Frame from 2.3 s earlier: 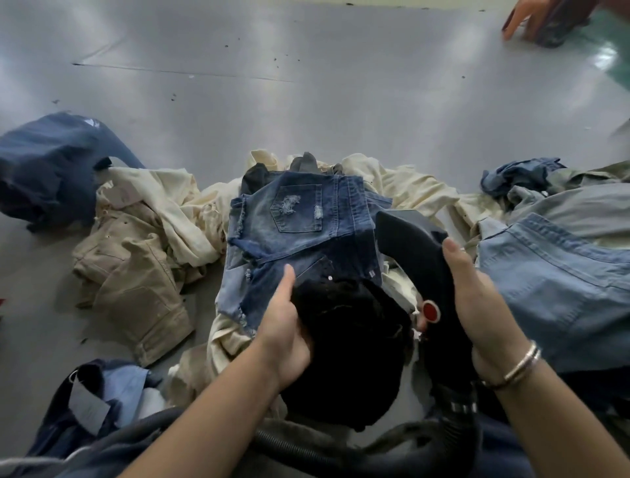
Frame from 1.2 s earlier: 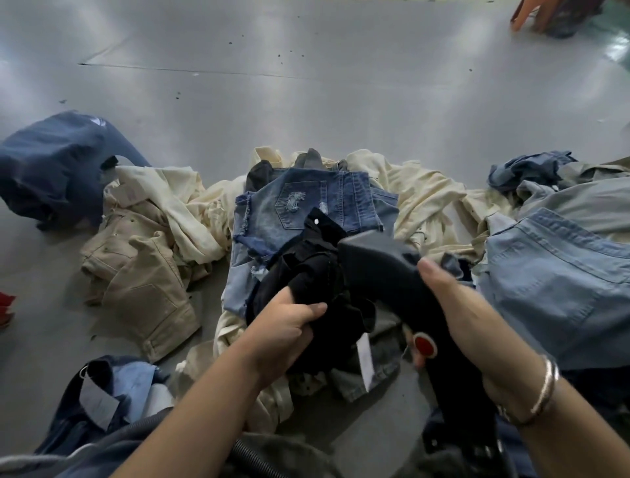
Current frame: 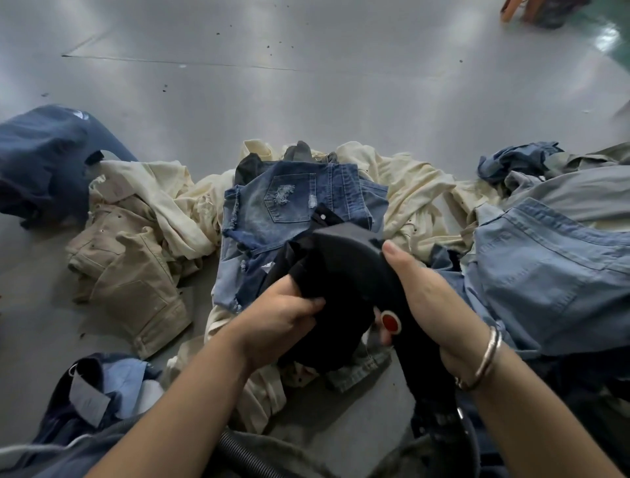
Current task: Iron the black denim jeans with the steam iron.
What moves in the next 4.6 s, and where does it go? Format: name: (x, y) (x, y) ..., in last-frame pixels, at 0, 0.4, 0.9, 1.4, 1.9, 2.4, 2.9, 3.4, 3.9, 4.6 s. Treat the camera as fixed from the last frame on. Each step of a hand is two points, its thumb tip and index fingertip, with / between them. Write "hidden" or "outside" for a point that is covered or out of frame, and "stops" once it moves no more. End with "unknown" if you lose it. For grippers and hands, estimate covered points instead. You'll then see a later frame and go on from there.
black handheld steam iron with hose: (392, 296) (390, 301) (406, 271) (407, 262) (413, 255) (379, 261) (441, 214) (429, 224) (463, 249) (397, 294)
black denim jeans: (325, 306) (332, 313) (339, 303) (339, 301) (309, 286) (291, 269) (365, 269) (337, 356) (312, 304) (324, 345)
left hand: (335, 305)/(345, 273) (330, 301)/(343, 266) (332, 301)/(346, 261) (321, 276)/(339, 247) (280, 233)/(299, 218) (254, 251)/(268, 220) (296, 247)/(298, 212) (342, 287)/(349, 301) (287, 269)/(312, 243) (290, 246)/(313, 256)
right hand: (378, 241)/(365, 309) (377, 251)/(367, 321) (404, 218)/(386, 287) (415, 204)/(391, 259) (368, 261)/(383, 237) (355, 275)/(365, 247) (415, 249)/(405, 216) (400, 265)/(399, 242) (438, 272)/(434, 260) (387, 346)/(370, 311)

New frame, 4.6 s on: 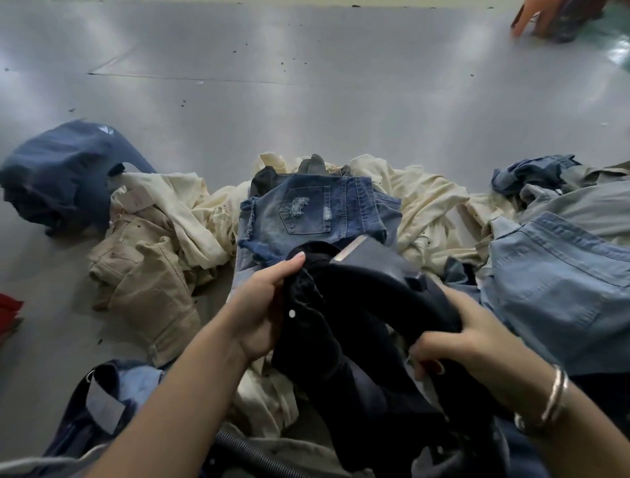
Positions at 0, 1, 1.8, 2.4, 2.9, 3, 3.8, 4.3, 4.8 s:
black handheld steam iron with hose: (421, 310) (415, 299) (422, 289) (386, 320) (427, 273) (401, 273) (419, 261) (597, 210) (444, 271)
black denim jeans: (345, 360) (336, 356) (329, 360) (345, 387) (346, 322) (357, 338) (367, 339) (499, 208) (455, 248)
blue ripped denim shorts: (310, 215) (310, 215) (310, 215) (310, 215) (310, 215) (310, 215) (310, 215) (310, 215) (317, 254)
left hand: (312, 260)/(334, 270) (300, 250)/(332, 261) (314, 259)/(348, 277) (319, 255)/(346, 278) (309, 244)/(345, 248) (322, 248)/(357, 255) (328, 295)/(333, 290) (534, 231)/(543, 199) (360, 308)/(356, 295)
right hand: (412, 363)/(395, 327) (410, 347)/(390, 312) (409, 334)/(406, 315) (381, 369)/(369, 341) (379, 294)/(410, 257) (365, 295)/(393, 251) (392, 282)/(407, 254) (554, 213)/(563, 199) (427, 286)/(433, 278)

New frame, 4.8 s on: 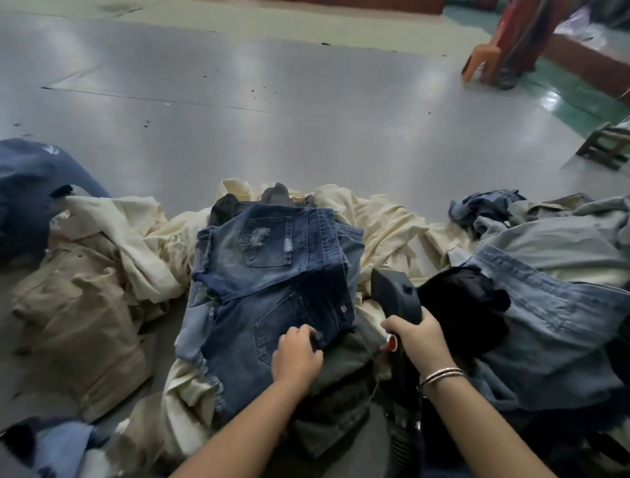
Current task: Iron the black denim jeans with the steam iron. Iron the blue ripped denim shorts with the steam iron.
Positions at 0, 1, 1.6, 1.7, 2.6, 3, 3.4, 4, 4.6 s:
black handheld steam iron with hose: (401, 310) (487, 264) (343, 341) (344, 336) (368, 345) (359, 339) (307, 335) (251, 357) (278, 349)
blue ripped denim shorts: (274, 291) (387, 243) (261, 371) (261, 371) (279, 348) (285, 267) (267, 270) (252, 275) (247, 273)
left hand: (319, 348)/(315, 333) (386, 170)/(393, 172) (174, 367)/(156, 352) (178, 362)/(170, 344) (301, 295)/(289, 282) (274, 252)/(276, 226) (258, 354)/(254, 326) (194, 346)/(176, 359) (144, 335)/(163, 342)
right hand: (384, 326)/(390, 317) (467, 264)/(455, 254) (325, 372)/(331, 352) (326, 362)/(332, 347) (344, 371)/(351, 334) (340, 365)/(348, 336) (293, 360)/(304, 325) (236, 385)/(255, 339) (260, 374)/(280, 345)

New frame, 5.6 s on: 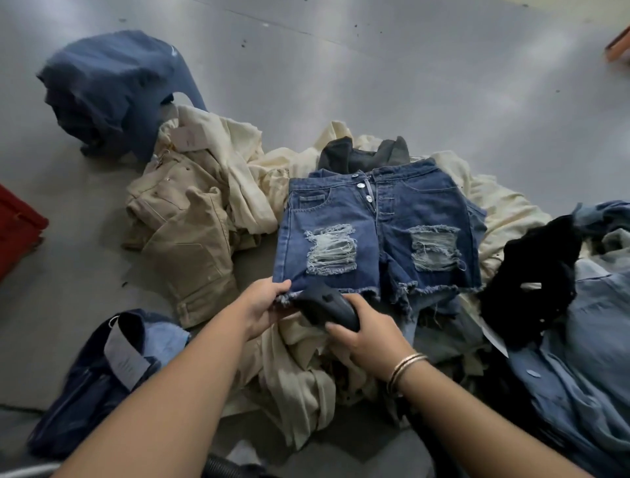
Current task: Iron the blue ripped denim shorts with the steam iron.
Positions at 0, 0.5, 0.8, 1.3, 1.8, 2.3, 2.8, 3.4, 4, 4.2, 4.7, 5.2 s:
black handheld steam iron with hose: (333, 309) (476, 288) (328, 317) (455, 300) (398, 301) (485, 328) (420, 320) (465, 354) (430, 319) (527, 344) (516, 370) (543, 378)
blue ripped denim shorts: (376, 235) (375, 244) (380, 249) (373, 250) (376, 249) (391, 256) (407, 246) (411, 254) (402, 251) (388, 257) (390, 287) (412, 269)
left hand: (291, 284)/(301, 278) (276, 291)/(283, 297) (273, 291)/(272, 298) (268, 295)/(265, 301) (277, 296)/(274, 304) (346, 293)/(348, 284) (359, 271)/(372, 271) (317, 238)/(329, 236) (298, 242)/(305, 245) (271, 237)/(278, 240) (422, 375)/(425, 356) (411, 299)/(406, 299)
right hand: (321, 325)/(329, 297) (457, 286)/(469, 283) (314, 339)/(321, 299) (433, 304)/(447, 294) (387, 311)/(398, 295) (469, 321)/(479, 310) (401, 345)/(420, 293) (448, 368)/(470, 330) (410, 336)/(435, 295) (508, 346)/(525, 335) (498, 362)/(505, 350) (529, 367)/(535, 356)

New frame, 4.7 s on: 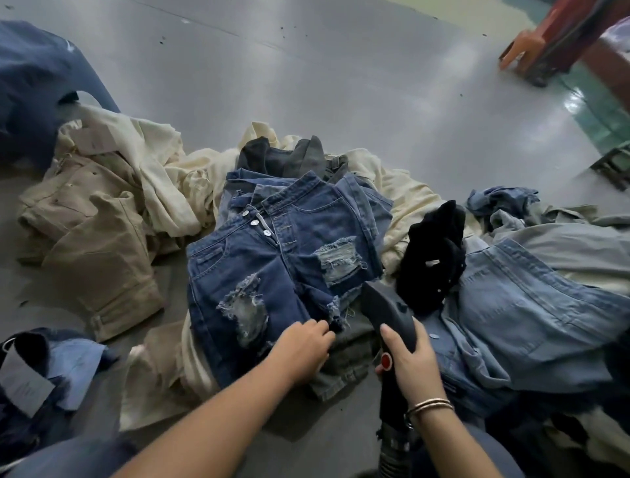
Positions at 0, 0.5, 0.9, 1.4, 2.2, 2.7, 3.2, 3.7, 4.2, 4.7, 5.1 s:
black handheld steam iron with hose: (394, 330) (415, 334) (350, 304) (395, 269) (326, 298) (425, 247) (350, 278) (364, 304) (370, 262) (367, 330) (396, 336)
blue ripped denim shorts: (281, 271) (290, 257) (288, 253) (273, 256) (273, 261) (271, 265) (268, 267) (265, 268) (267, 274) (267, 286) (272, 285)
left hand: (329, 349)/(334, 332) (319, 283)/(315, 284) (283, 281)/(288, 277) (274, 287)/(277, 296) (278, 291)/(291, 285) (261, 285)/(274, 287) (270, 295)/(284, 298) (283, 292)/(293, 288) (283, 321)/(297, 312) (299, 356)/(313, 332) (273, 310)/(263, 285)
right hand: (380, 326)/(386, 315) (404, 326)/(411, 317) (335, 320)/(350, 290) (383, 267)/(392, 261) (316, 297)/(322, 292) (426, 227)/(430, 235) (340, 273)/(346, 277) (352, 302)/(357, 300) (363, 249)/(368, 254) (356, 324)/(360, 322) (385, 327)/(389, 328)

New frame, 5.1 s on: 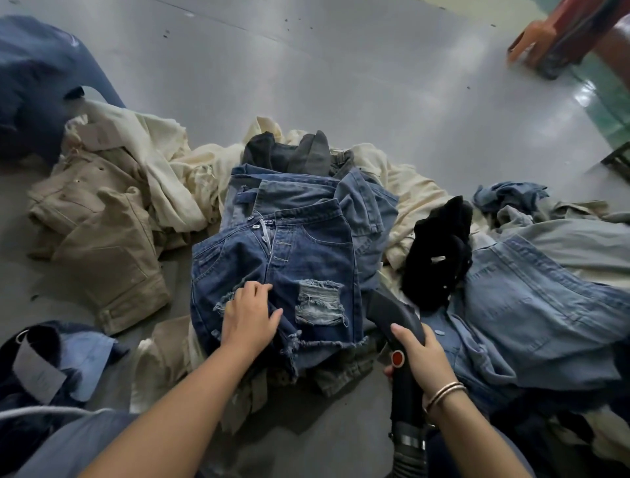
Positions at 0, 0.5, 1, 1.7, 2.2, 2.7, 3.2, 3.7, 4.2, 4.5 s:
black handheld steam iron with hose: (402, 333) (365, 334) (364, 338) (423, 306) (398, 310) (376, 308) (377, 318) (420, 256) (404, 312) (427, 274)
blue ripped denim shorts: (278, 281) (275, 278) (274, 278) (273, 282) (274, 283) (272, 281) (273, 285) (275, 280) (283, 291) (300, 211)
left hand: (278, 305)/(268, 280) (289, 355)/(304, 327) (295, 339)/(311, 317) (307, 332)/(324, 311) (310, 353)/(327, 317) (302, 348)/(321, 313) (301, 349)/(320, 317) (316, 309)/(316, 300) (256, 259)/(223, 259) (317, 131)/(313, 122)
right hand: (391, 323)/(395, 325) (361, 324)/(366, 332) (357, 331)/(363, 336) (420, 293)/(425, 298) (396, 299)/(399, 306) (371, 297)/(378, 300) (372, 309)/(383, 308) (415, 246)/(419, 250) (396, 305)/(400, 299) (423, 268)/(428, 260)

